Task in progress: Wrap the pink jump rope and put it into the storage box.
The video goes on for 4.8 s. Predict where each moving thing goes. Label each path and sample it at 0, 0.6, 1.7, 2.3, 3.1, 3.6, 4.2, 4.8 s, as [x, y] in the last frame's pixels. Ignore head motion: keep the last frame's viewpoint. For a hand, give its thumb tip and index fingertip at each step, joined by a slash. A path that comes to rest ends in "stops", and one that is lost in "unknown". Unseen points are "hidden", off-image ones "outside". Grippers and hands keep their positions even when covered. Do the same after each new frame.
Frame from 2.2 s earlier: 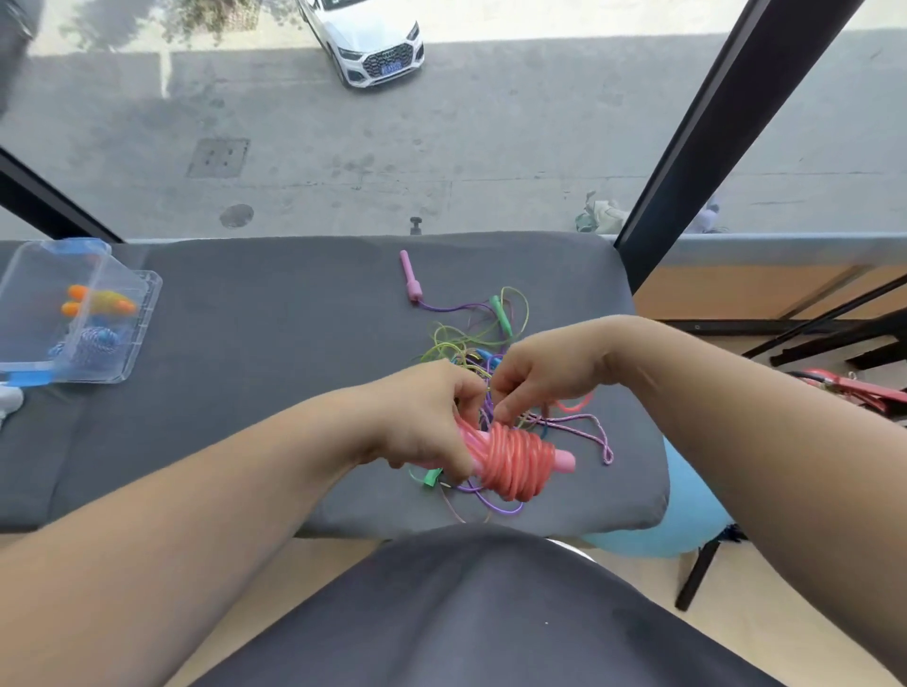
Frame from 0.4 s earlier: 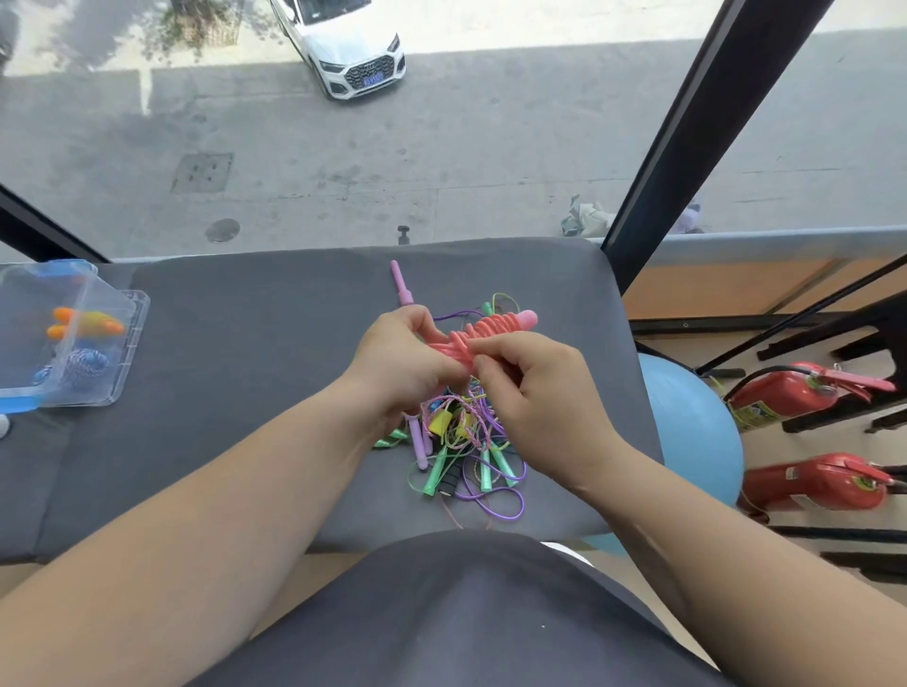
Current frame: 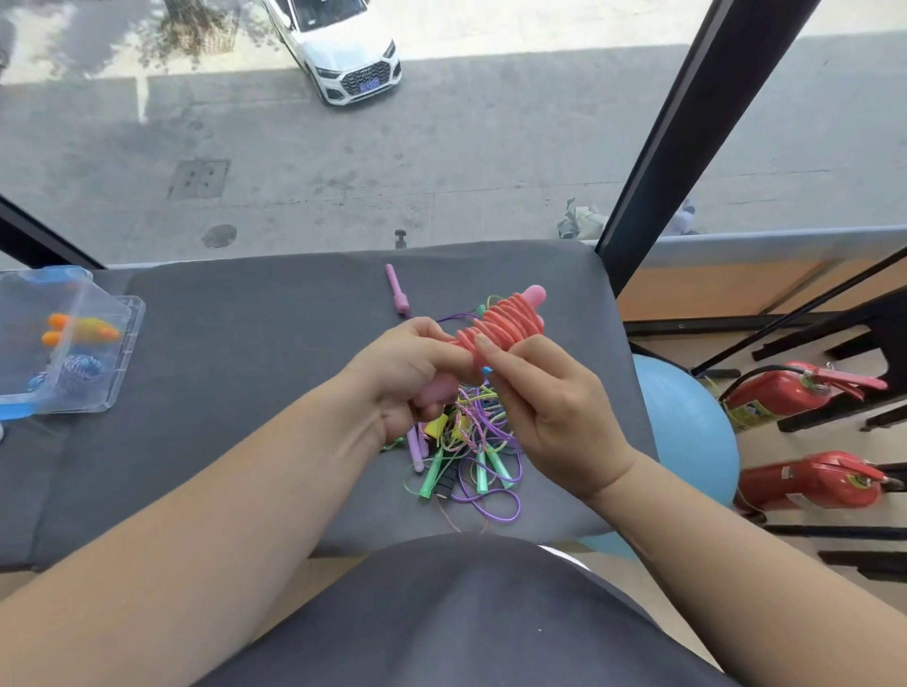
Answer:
pink-handled jump rope with red cord: [489, 337] [501, 320] [494, 331] [468, 359] [476, 367] [491, 342] [486, 323] [471, 371]
left hand: [470, 378]/[442, 345] [495, 372]/[522, 346] [473, 346]/[489, 346] [439, 337]/[479, 350] [440, 345]/[475, 368] [491, 409]/[446, 351] [471, 315]/[459, 359] [483, 349]/[465, 378]
right hand: [500, 363]/[484, 327] [504, 359]/[491, 313] [475, 350]/[534, 261] [511, 291]/[486, 353] [506, 303]/[489, 359] [539, 287]/[510, 351] [484, 323]/[498, 319] [505, 363]/[485, 350]

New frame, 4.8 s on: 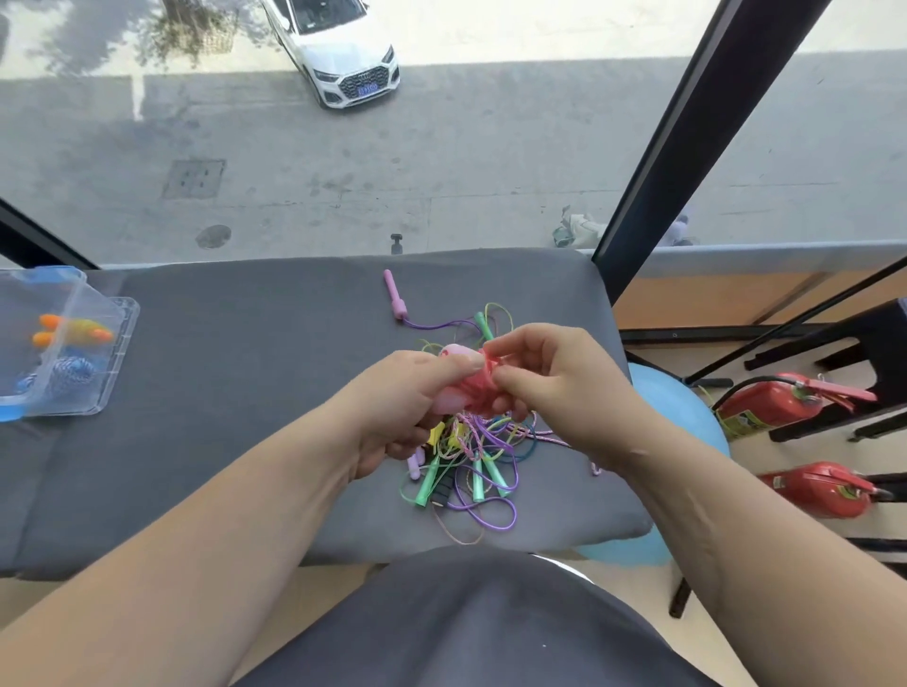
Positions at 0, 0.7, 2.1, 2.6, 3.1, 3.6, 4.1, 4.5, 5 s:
pink-handled jump rope with red cord: [471, 382] [431, 369] [406, 417] [415, 420] [412, 432] [440, 385] [444, 423] [446, 435] [458, 412]
left hand: [483, 361]/[465, 389] [430, 292]/[438, 310] [479, 386]/[468, 370] [453, 403]/[456, 373] [449, 433]/[462, 415] [464, 405]/[447, 367] [453, 361]/[460, 371] [466, 363]/[468, 386] [478, 347]/[469, 358]
right hand: [505, 374]/[485, 362] [463, 349]/[465, 358] [460, 361]/[446, 351] [474, 377]/[471, 366] [484, 375]/[488, 369] [476, 358]/[479, 360] [465, 363]/[474, 365] [466, 385]/[485, 392] [438, 398]/[464, 358]

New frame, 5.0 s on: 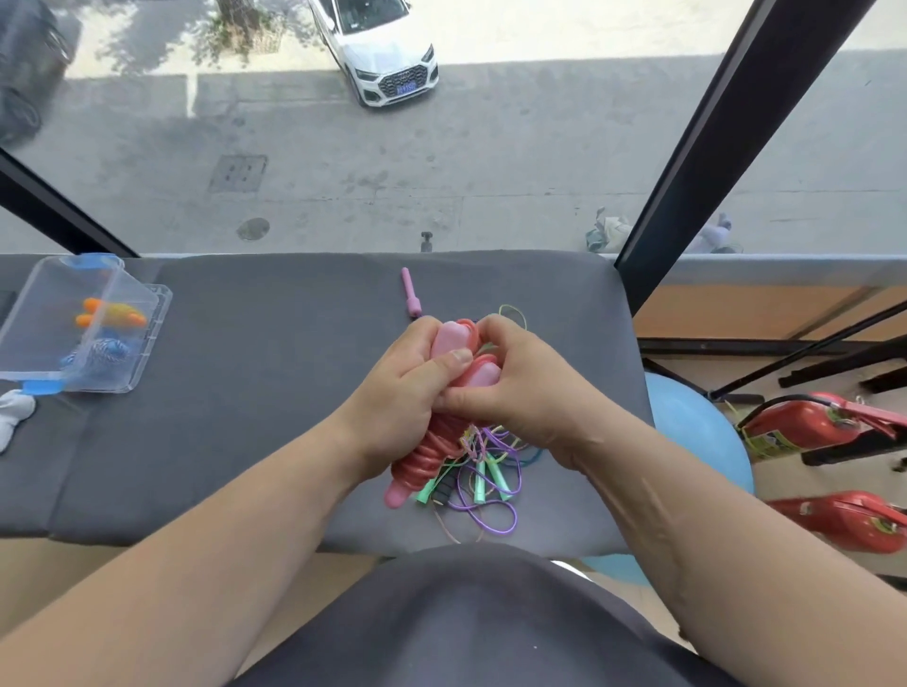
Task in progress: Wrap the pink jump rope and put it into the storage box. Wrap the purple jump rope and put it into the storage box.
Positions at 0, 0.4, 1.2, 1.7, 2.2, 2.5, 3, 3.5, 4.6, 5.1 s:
pink-handled jump rope with red cord: [444, 414] [444, 399] [206, 440] [96, 427] [51, 374] [38, 363] [89, 334] [86, 353] [74, 338] [74, 338]
left hand: [466, 350]/[459, 361] [430, 335]/[433, 343] [80, 421]/[109, 411] outside/[12, 396] outside outside outside/[11, 338] outside/[17, 340] [202, 475]/[212, 457] [297, 485]/[300, 469]
right hand: [423, 399]/[454, 360] [452, 338]/[450, 347] [99, 434]/[126, 414] outside outside outside [27, 323]/[45, 309] [28, 357]/[55, 327] [257, 510]/[290, 488] [371, 522]/[398, 505]

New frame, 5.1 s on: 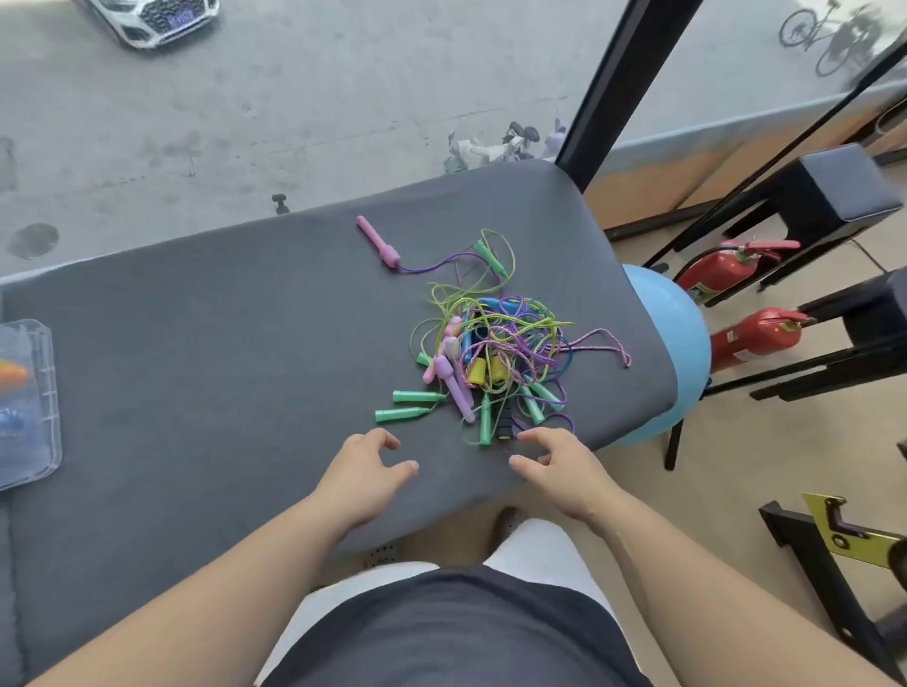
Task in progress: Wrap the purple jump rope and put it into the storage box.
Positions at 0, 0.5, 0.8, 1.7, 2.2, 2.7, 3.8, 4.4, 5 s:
purple-handled jump rope with yellow-green cord: [459, 368] [459, 368] [459, 368] [567, 220] [603, 249] [513, 277] [536, 307] [537, 321] [575, 325]
left hand: [414, 457]/[398, 443] [494, 365]/[469, 350] [480, 323]/[437, 305] [597, 244]/[539, 151] [663, 252]/[650, 260] [578, 243]/[579, 254] [581, 293]/[553, 305] [604, 221]/[599, 241] [671, 338]/[637, 291]
right hand: [511, 458]/[517, 435] [572, 352]/[564, 339] [521, 317]/[518, 299] [631, 172]/[635, 184] [717, 157]/[729, 180] [720, 248]/[716, 241] outside [628, 364]/[634, 365] [655, 277]/[647, 281]

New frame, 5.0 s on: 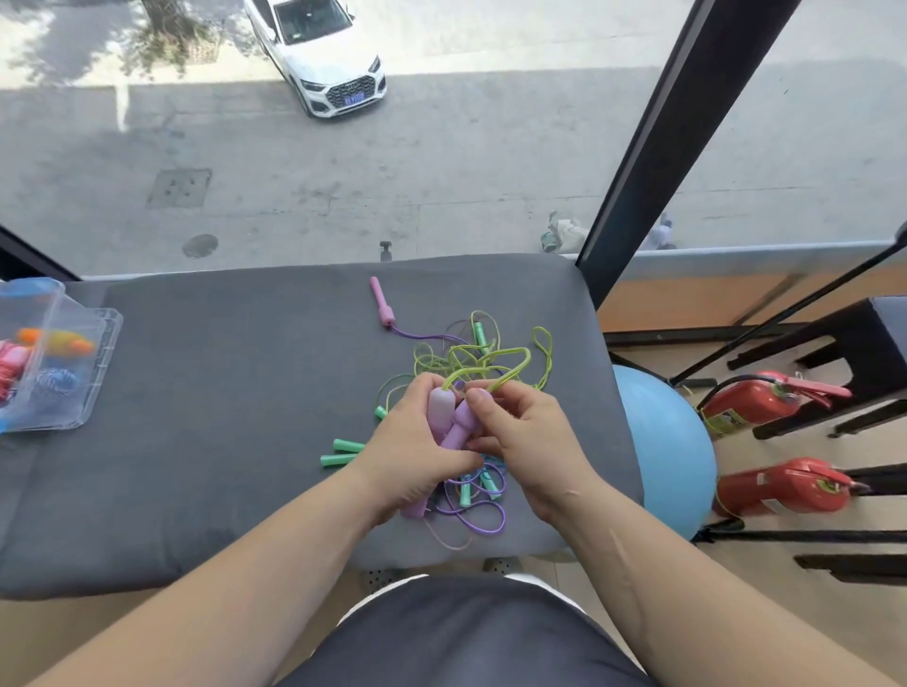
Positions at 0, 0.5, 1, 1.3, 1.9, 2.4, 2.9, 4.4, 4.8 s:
purple-handled jump rope with yellow-green cord: [446, 422] [437, 432] [435, 403] [404, 393] [391, 372] [393, 373] [406, 366] [448, 427] [461, 438]
left hand: [472, 458]/[455, 405] [427, 463]/[452, 424] [443, 442]/[443, 428] [432, 392]/[419, 378] [419, 352]/[394, 359] [423, 359]/[441, 356] [440, 336]/[443, 325] [479, 447]/[462, 390] [460, 468]/[453, 426]
right hand: [471, 396]/[462, 399] [472, 392]/[475, 426] [466, 373]/[478, 405] [441, 412]/[466, 427] [458, 429]/[437, 379] [431, 426]/[441, 364] [464, 416]/[468, 408] [485, 448]/[482, 431] [492, 442]/[487, 429]

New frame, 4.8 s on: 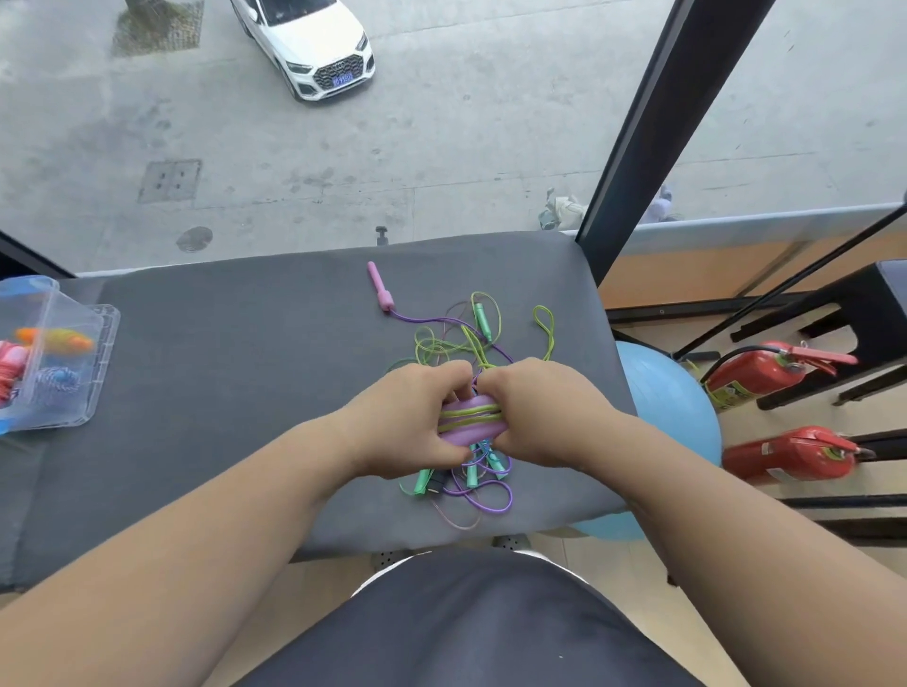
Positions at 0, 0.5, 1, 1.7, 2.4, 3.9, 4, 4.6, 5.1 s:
purple-handled jump rope with yellow-green cord: [469, 419] [484, 425] [484, 423] [493, 441] [487, 436] [498, 426] [500, 426] [492, 411] [491, 410]
left hand: [470, 450]/[462, 408] [481, 445]/[477, 409] [496, 447]/[484, 410] [481, 469]/[486, 427] [485, 467]/[481, 431] [479, 456]/[487, 441] [479, 456]/[483, 443] [457, 441]/[458, 431] [453, 451]/[467, 438]
right hand: [501, 422]/[496, 410] [513, 433]/[499, 415] [520, 432]/[520, 418] [529, 453]/[524, 440] [519, 432]/[514, 411] [524, 408]/[512, 398] [523, 408]/[508, 394] [545, 420]/[566, 431] [542, 419]/[558, 428]

